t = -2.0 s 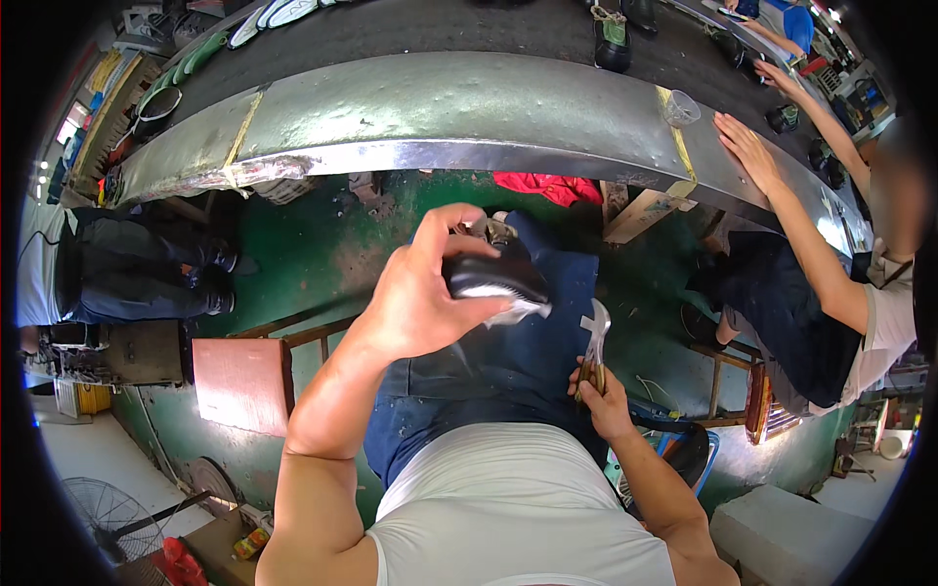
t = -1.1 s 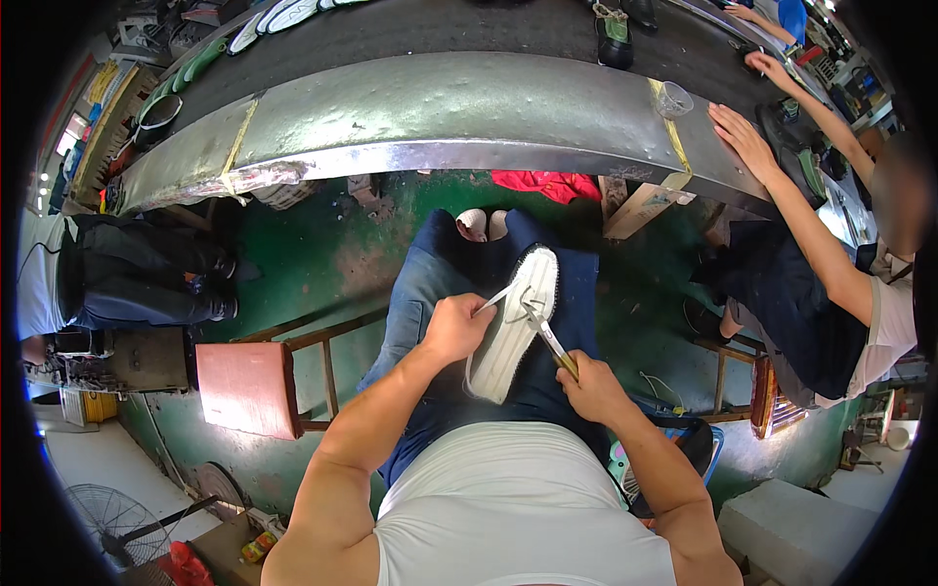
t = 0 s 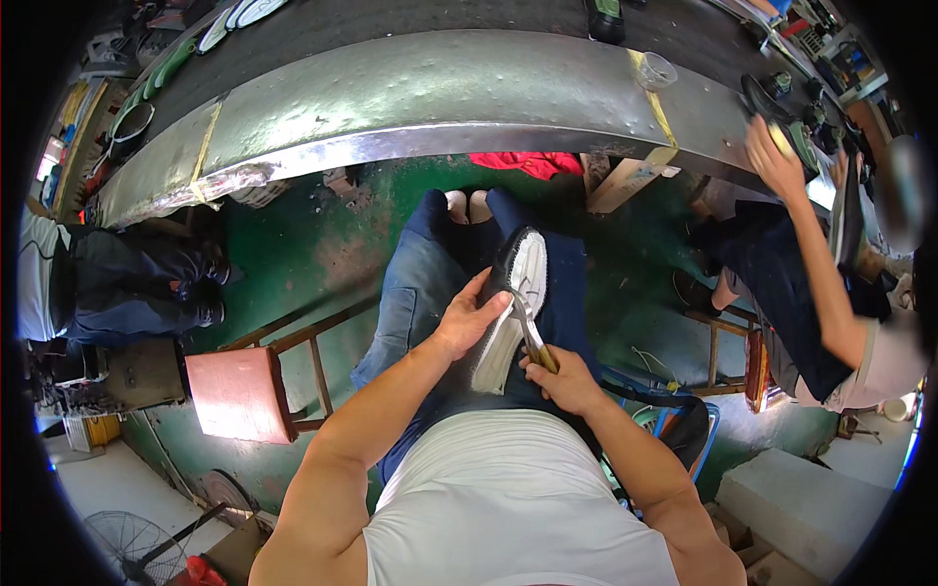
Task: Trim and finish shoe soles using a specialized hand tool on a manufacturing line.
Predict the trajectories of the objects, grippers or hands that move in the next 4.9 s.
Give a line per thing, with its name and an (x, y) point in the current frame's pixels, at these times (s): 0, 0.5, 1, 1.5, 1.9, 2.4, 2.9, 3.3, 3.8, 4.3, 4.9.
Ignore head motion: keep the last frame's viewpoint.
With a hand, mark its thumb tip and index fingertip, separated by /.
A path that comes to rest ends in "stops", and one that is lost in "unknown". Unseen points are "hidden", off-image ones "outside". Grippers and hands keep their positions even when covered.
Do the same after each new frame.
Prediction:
metal lasting pliers with brass handles: (532, 335) (580, 331) (557, 316) (525, 355) (526, 353) (536, 383) (561, 364) (528, 344) (587, 326) (542, 403) (542, 403)
black shoe with white sole on green last: (510, 311) (513, 311) (506, 312) (506, 312) (503, 312) (512, 316) (510, 314) (514, 314) (497, 306) (469, 174) (471, 176)
left hand: (510, 293)/(502, 270) (522, 295)/(503, 277) (521, 301)/(500, 284) (521, 297)/(510, 286) (519, 295)/(507, 285) (515, 329)/(491, 278) (499, 353)/(476, 298) (501, 365)/(474, 299) (479, 341)/(469, 295) (424, 175)/(496, 173) (426, 186)/(500, 177)
right hand: (529, 365)/(525, 357) (583, 356)/(573, 355) (564, 350)/(571, 354) (550, 376)/(555, 361) (542, 368)/(548, 355) (558, 398)/(561, 391) (570, 392)/(573, 380) (538, 360)/(550, 355) (588, 336)/(575, 349) (560, 361)/(566, 333) (503, 278)/(503, 262)

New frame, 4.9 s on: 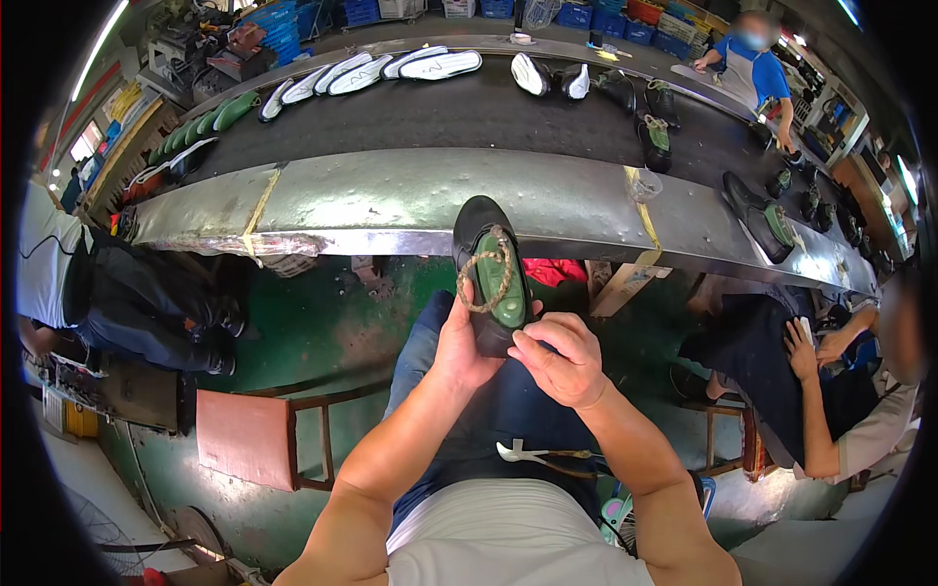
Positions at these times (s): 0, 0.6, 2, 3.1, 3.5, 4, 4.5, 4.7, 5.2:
metal lasting pliers with brass handles: (542, 457) (542, 457) hidden hidden hidden (543, 440) (562, 368) (529, 374) (515, 360)
black shoe with white sole on green last: (490, 275) (484, 262) (605, 123) stops
black shoe with white sole on green last: (440, 66) (440, 66) (440, 66) (463, 99) (401, 181) (416, 176) (486, 376) stops
black shoe with white sole on green last: (410, 60) (410, 60) (410, 60) (434, 88) (352, 164) stops
left hand: (458, 277)/(513, 276) (456, 260)/(494, 247) (464, 88)/(444, 94) (433, 115)/(408, 117) (362, 234)/(342, 195) (443, 153)/(414, 140) (482, 346)/(470, 302) (481, 344)/(476, 312) (480, 345)/(479, 317)
right hand: (513, 351)/(515, 335) (478, 273)/(477, 268) (575, 232)/(588, 205) (567, 231)/(581, 205) (557, 352)/(564, 332) (561, 453)/(564, 441) (567, 428)/(554, 416) (543, 428)/(535, 420) (531, 403)/(532, 409)

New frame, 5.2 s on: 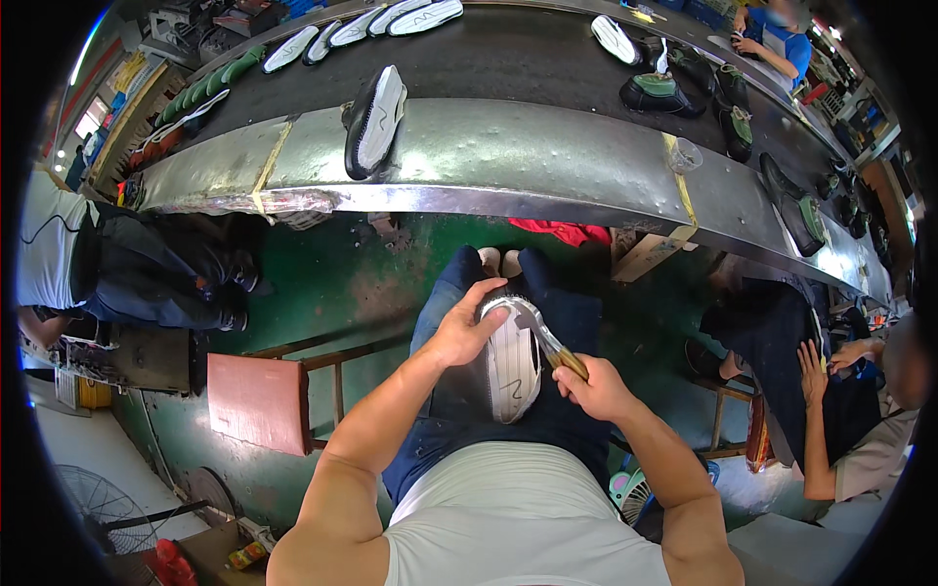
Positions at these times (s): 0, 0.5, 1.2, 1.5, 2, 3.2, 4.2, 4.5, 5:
metal lasting pliers with brass handles: (550, 341) (551, 347) (571, 319) (571, 333) (579, 391) (588, 352) (561, 370) (606, 369) (602, 374)
black shoe with white sole on green last: (510, 357) (514, 357) (526, 351) (528, 356) (538, 351) (538, 342) (535, 354) (546, 314) (548, 359)
left hand: (505, 313)/(505, 282) (514, 308)/(516, 280) (517, 332)/(519, 285) (513, 358)/(520, 319) (524, 394)/(505, 332) (528, 358)/(536, 324) (520, 401)/(514, 328) (500, 344)/(535, 282) (557, 338)/(548, 321)
right hand: (554, 376)/(553, 382) (568, 379)/(567, 372) (545, 349)/(560, 334) (557, 370)/(565, 350) (591, 414)/(590, 386) (601, 378)/(601, 375) (579, 389)/(580, 395) (612, 388)/(594, 392) (594, 406)/(591, 402)

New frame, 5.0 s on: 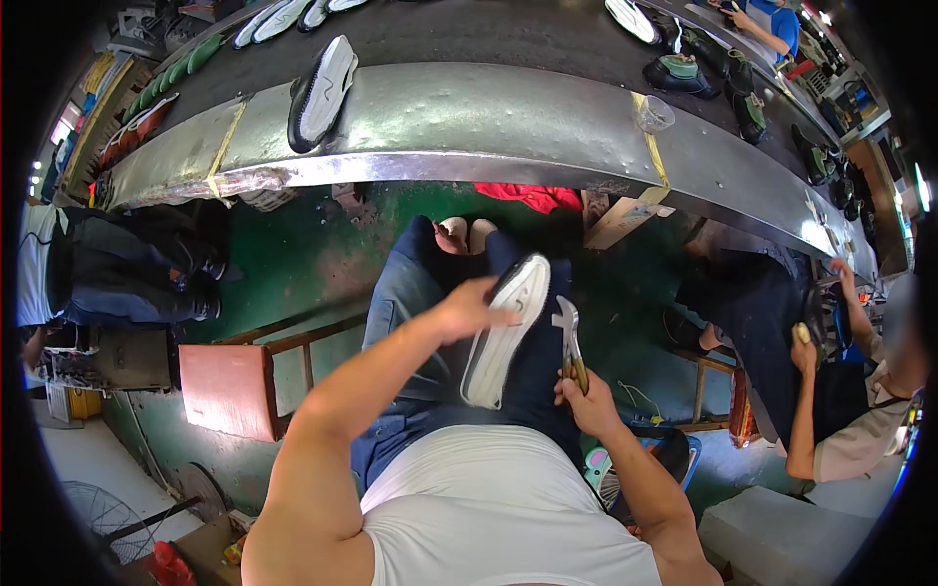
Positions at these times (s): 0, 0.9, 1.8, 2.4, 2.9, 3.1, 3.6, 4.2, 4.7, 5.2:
metal lasting pliers with brass handles: (570, 346) (532, 335) (520, 359) (526, 313) (510, 368) (504, 369) (521, 399) (541, 364) (519, 312) (557, 334)
black shoe with white sole on green last: (506, 331) (504, 330) (494, 329) (497, 333) (497, 333) (486, 329) (503, 334) (499, 332) (497, 332) (483, 80)
left hand: (518, 309)/(509, 290) (480, 310)/(486, 308) (493, 305)/(494, 296) (509, 314)/(502, 307) (509, 313)/(507, 310) (496, 309)/(496, 306) (500, 348)/(485, 306) (490, 374)/(465, 323) (488, 374)/(466, 319) (444, 145)/(438, 120)
right hand: (563, 380)/(560, 376) (553, 362)/(565, 355) (525, 374)/(513, 377) (540, 336)/(550, 343) (540, 391)/(541, 361) (521, 384)/(522, 364) (544, 417)/(547, 404) (550, 403)/(549, 407) (539, 332)/(537, 342) (566, 347)/(550, 358)

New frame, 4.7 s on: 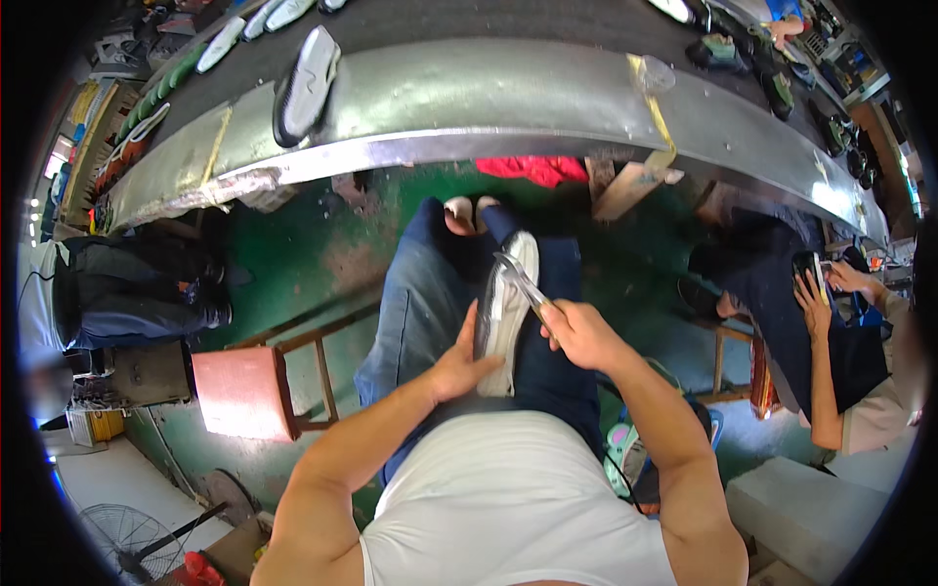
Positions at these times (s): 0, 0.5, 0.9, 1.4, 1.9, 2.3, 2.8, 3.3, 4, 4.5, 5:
metal lasting pliers with brass handles: (529, 290) (571, 310) (586, 315) (586, 308) (577, 303) (531, 317) (530, 307) (538, 294) (519, 289) (557, 353) (559, 409)
black shoe with white sole on green last: (507, 312) (461, 46) outside outside stops
black shoe with white sole on green last: (305, 85) (305, 85) (305, 85) (302, 102) (459, 280) (479, 315) (486, 313) (495, 306) (483, 309) (498, 309) (504, 367)
left hand: (502, 355)/(476, 301) (433, 122)/(427, 98) (414, 28)/(416, 5) (319, 59)/(304, 57) (444, 237)/(430, 192) (472, 262)/(471, 228) (480, 270)/(474, 230) (490, 260)/(484, 224) (475, 256)/(478, 228) (498, 313)/(486, 243) (501, 420)/(503, 375)
right hand: (550, 310)/(550, 320) (580, 324)/(565, 335) (591, 329)/(576, 339) (592, 323)/(574, 330) (568, 332)/(567, 333) (530, 359)/(523, 343) (540, 341)/(527, 340) (546, 317)/(530, 318) (528, 310)/(531, 293) (572, 374)/(562, 334) (520, 383)/(534, 366)

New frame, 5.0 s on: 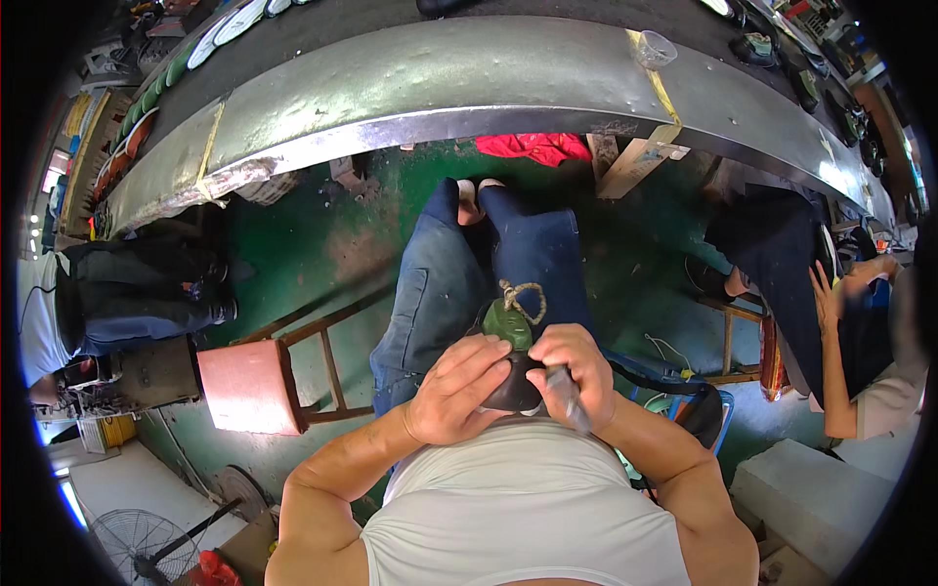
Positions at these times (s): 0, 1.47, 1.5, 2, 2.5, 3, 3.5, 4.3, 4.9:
metal lasting pliers with brass handles: (569, 398) (571, 266) (572, 264) (587, 308) (538, 326) (552, 300) (555, 275) (548, 310) (585, 309)
black shoe with white sole on green last: (510, 356) (513, 271) (513, 275) (512, 307) (518, 308) (516, 304) (523, 300) (524, 293) (505, 297)
left hand: (509, 410)/(510, 365) (501, 226)/(491, 246) (501, 224)/(492, 246) (495, 328)/(510, 279) (486, 298)/(495, 284) (494, 298)/(493, 270) (526, 318)/(533, 274) (502, 363)/(483, 285) (525, 259)/(502, 223)
right hand: (527, 372)/(541, 355) (540, 289)/(536, 277) (543, 287)/(540, 274) (576, 339)/(574, 325) (571, 347)/(568, 325) (570, 330)/(574, 298) (567, 298)/(570, 294) (555, 338)/(554, 337) (583, 347)/(579, 341)

